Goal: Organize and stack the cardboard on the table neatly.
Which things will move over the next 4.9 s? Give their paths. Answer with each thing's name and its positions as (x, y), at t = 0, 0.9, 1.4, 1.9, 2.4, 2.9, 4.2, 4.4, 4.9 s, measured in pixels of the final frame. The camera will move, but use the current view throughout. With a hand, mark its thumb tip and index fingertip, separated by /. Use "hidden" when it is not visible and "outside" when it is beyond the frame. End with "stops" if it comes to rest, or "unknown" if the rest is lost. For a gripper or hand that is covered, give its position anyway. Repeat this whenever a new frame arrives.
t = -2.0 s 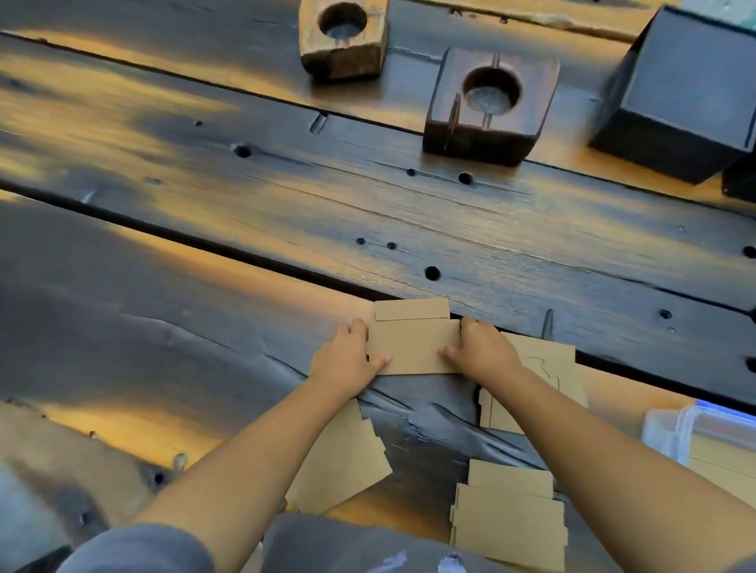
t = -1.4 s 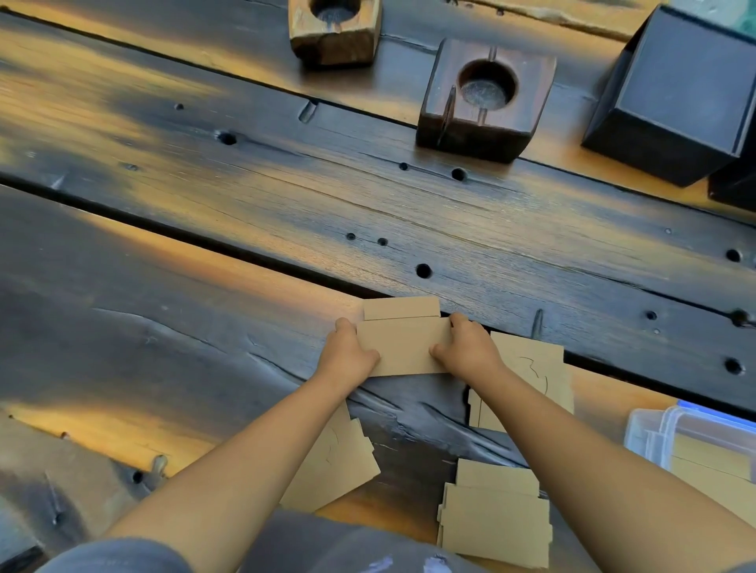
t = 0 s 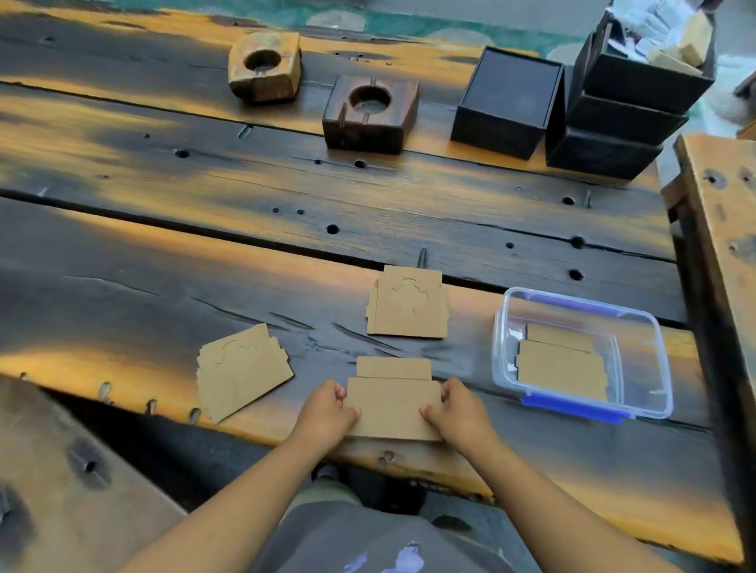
plain brown cardboard stack: (393, 402) (391, 398) (391, 412) (328, 405) (235, 365) (230, 360) (387, 312) (405, 301) (411, 296)
left hand: (356, 409)/(344, 402) (354, 411)/(344, 401) (360, 428)/(346, 419) (297, 432)/(272, 424) (210, 392)/(188, 388) (206, 383)/(191, 379) (364, 316)/(354, 309) (385, 303)/(374, 294) (394, 297)/(378, 289)
right hand: (420, 405)/(441, 401) (428, 409)/(439, 394) (423, 414)/(434, 408) (363, 401)/(375, 393) (273, 358)/(279, 352) (266, 350)/(278, 338) (408, 316)/(434, 313) (428, 306)/(453, 305) (432, 302)/(454, 299)

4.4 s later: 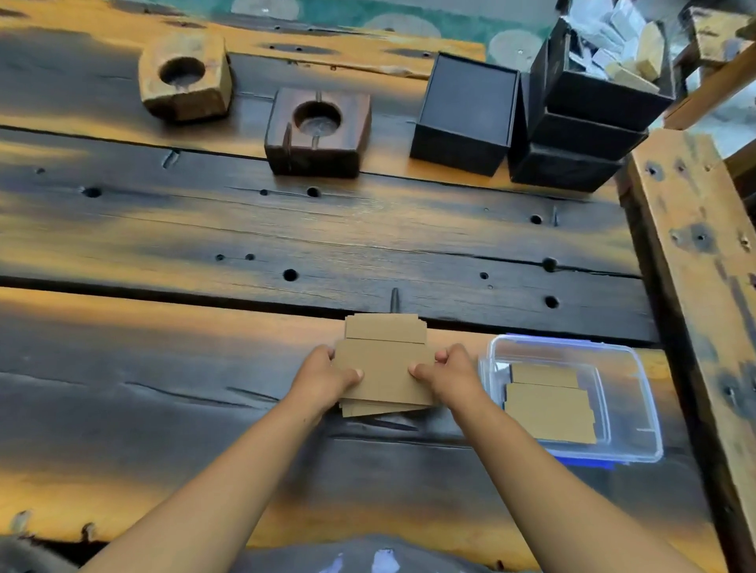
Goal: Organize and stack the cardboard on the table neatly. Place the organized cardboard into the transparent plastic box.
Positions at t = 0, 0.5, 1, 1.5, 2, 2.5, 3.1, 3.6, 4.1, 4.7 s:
plain brown cardboard stack: (384, 365) (389, 350) (387, 348) (390, 347) (390, 353) (412, 390) (458, 421) (544, 405) (603, 397) (584, 402)
left hand: (363, 373)/(348, 360) (369, 357)/(351, 347) (368, 357)/(344, 343) (368, 348)/(351, 346) (373, 365)/(364, 357) (389, 400)/(357, 378) (430, 424)/(405, 405) (509, 404)/(480, 384) (573, 406)/(550, 386) (557, 406)/(532, 367)
right hand: (409, 365)/(435, 358) (411, 353)/(434, 347) (410, 352)/(434, 341) (404, 345)/(426, 348) (405, 351)/(423, 353) (430, 387)/(440, 379) (476, 418)/(483, 411) (559, 404)/(566, 403) (610, 395)/(604, 387) (589, 404)/(594, 379)

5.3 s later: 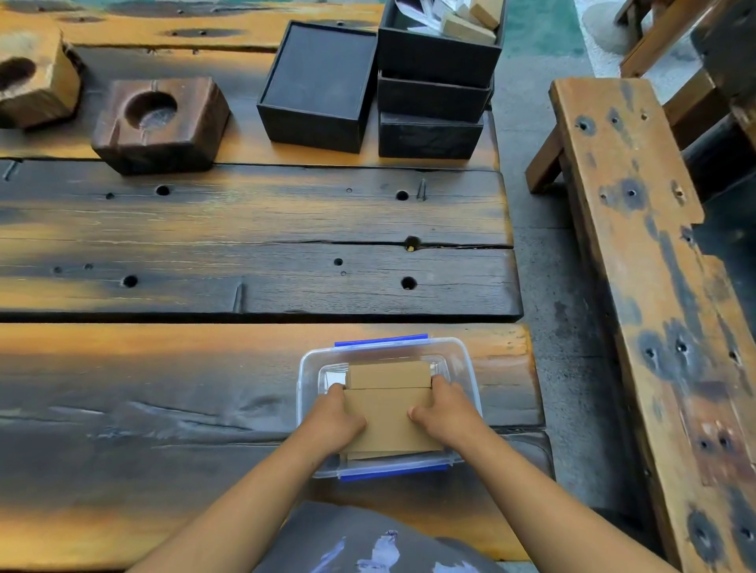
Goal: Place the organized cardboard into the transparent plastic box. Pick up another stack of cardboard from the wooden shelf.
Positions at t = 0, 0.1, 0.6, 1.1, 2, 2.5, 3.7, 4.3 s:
plain brown cardboard stack: (390, 410) (389, 410) (384, 413) (375, 424) stops
left hand: (363, 416)/(353, 397) (364, 415)/(351, 399) (340, 417)/(343, 396) (392, 548)/(418, 528) outside unknown
right hand: (408, 406)/(425, 389) (408, 406)/(424, 387) (413, 421)/(428, 392) outside unknown

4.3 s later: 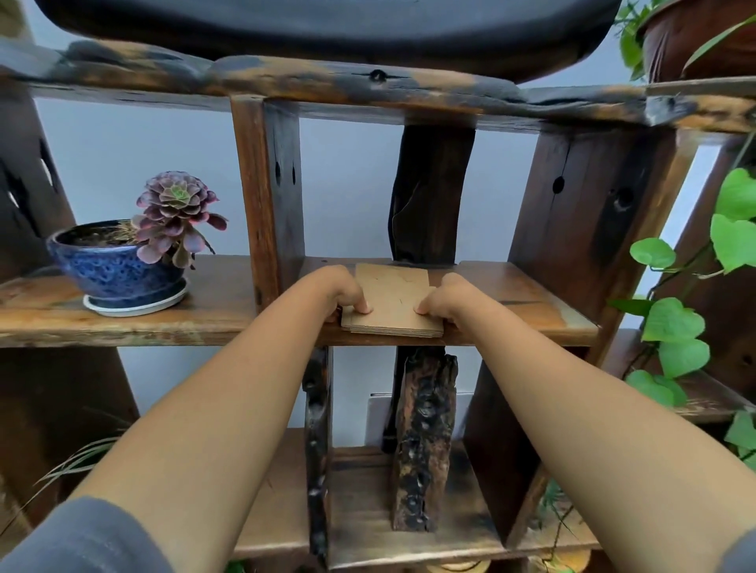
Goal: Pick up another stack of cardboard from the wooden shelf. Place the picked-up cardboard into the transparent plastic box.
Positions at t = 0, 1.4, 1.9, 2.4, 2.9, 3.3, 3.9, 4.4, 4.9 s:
thick die-cut cardboard stack: (392, 300) outside hidden hidden hidden hidden hidden hidden hidden
left hand: (370, 310)/(345, 292) outside unknown
right hand: (414, 310)/(433, 297) outside unknown

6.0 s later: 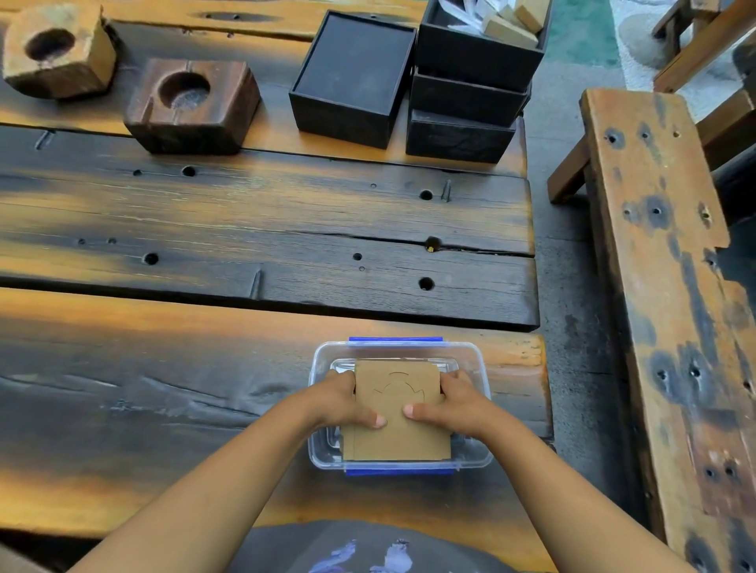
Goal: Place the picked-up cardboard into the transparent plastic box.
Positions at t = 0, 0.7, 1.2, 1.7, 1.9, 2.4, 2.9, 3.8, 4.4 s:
thick die-cut cardboard stack: (397, 410) (399, 416) (396, 426) (396, 426) (393, 427) (396, 426) (398, 429) (398, 391) (399, 392)
transparent plastic box with blue clips: (399, 405) (400, 408) (398, 417) (398, 419) (396, 419) (395, 420) (396, 419) (401, 384) (401, 386)
left hand: (387, 424)/(381, 392) (392, 422)/(364, 394) (389, 427)/(364, 400) (377, 436)/(361, 416) (372, 441)/(361, 421) (379, 433)/(367, 411) (392, 427)/(369, 412) (396, 390)/(359, 362) (382, 407)/(363, 379)
right hand: (403, 407)/(418, 378) (402, 402)/(420, 381) (401, 410)/(420, 384) (407, 415)/(425, 400) (407, 423)/(426, 409) (409, 423)/(436, 384) (403, 404)/(433, 388) (402, 378)/(422, 365) (410, 386)/(421, 377)

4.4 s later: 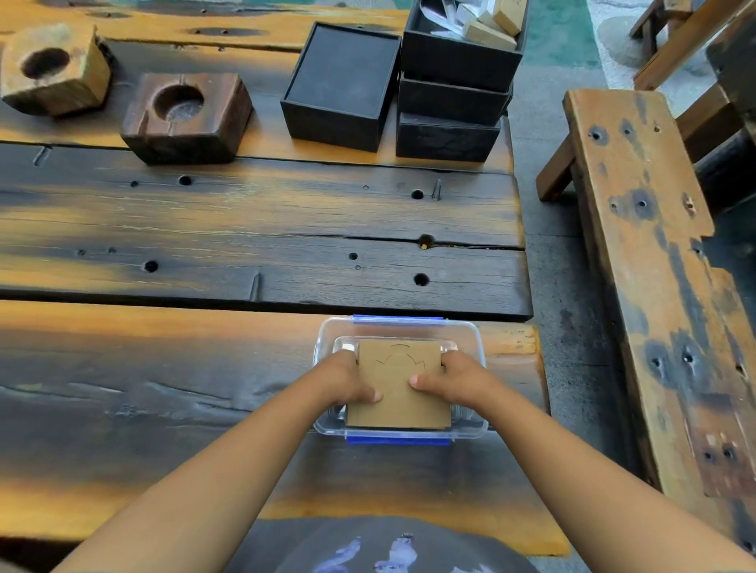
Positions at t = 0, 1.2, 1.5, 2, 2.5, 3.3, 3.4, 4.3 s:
thick die-cut cardboard stack: (399, 384) (396, 411) (397, 413) (395, 414) (397, 415) (395, 390) stops
transparent plastic box with blue clips: (400, 378) (395, 403) (396, 404) (395, 406) (396, 406) (394, 384) stops
left hand: (383, 398)/(363, 373) (382, 414)/(364, 398) (384, 416)/(368, 395) (374, 419)/(362, 406) (374, 412)/(354, 400) (373, 405)/(348, 376) (373, 406)/(346, 370) (375, 407)/(356, 380)
right hand: (409, 377)/(419, 369) (413, 399)/(421, 394) (413, 406)/(424, 395) (415, 402)/(431, 398) (423, 398)/(442, 393) (419, 388)/(432, 371) (419, 388)/(440, 362) (411, 385)/(421, 373)

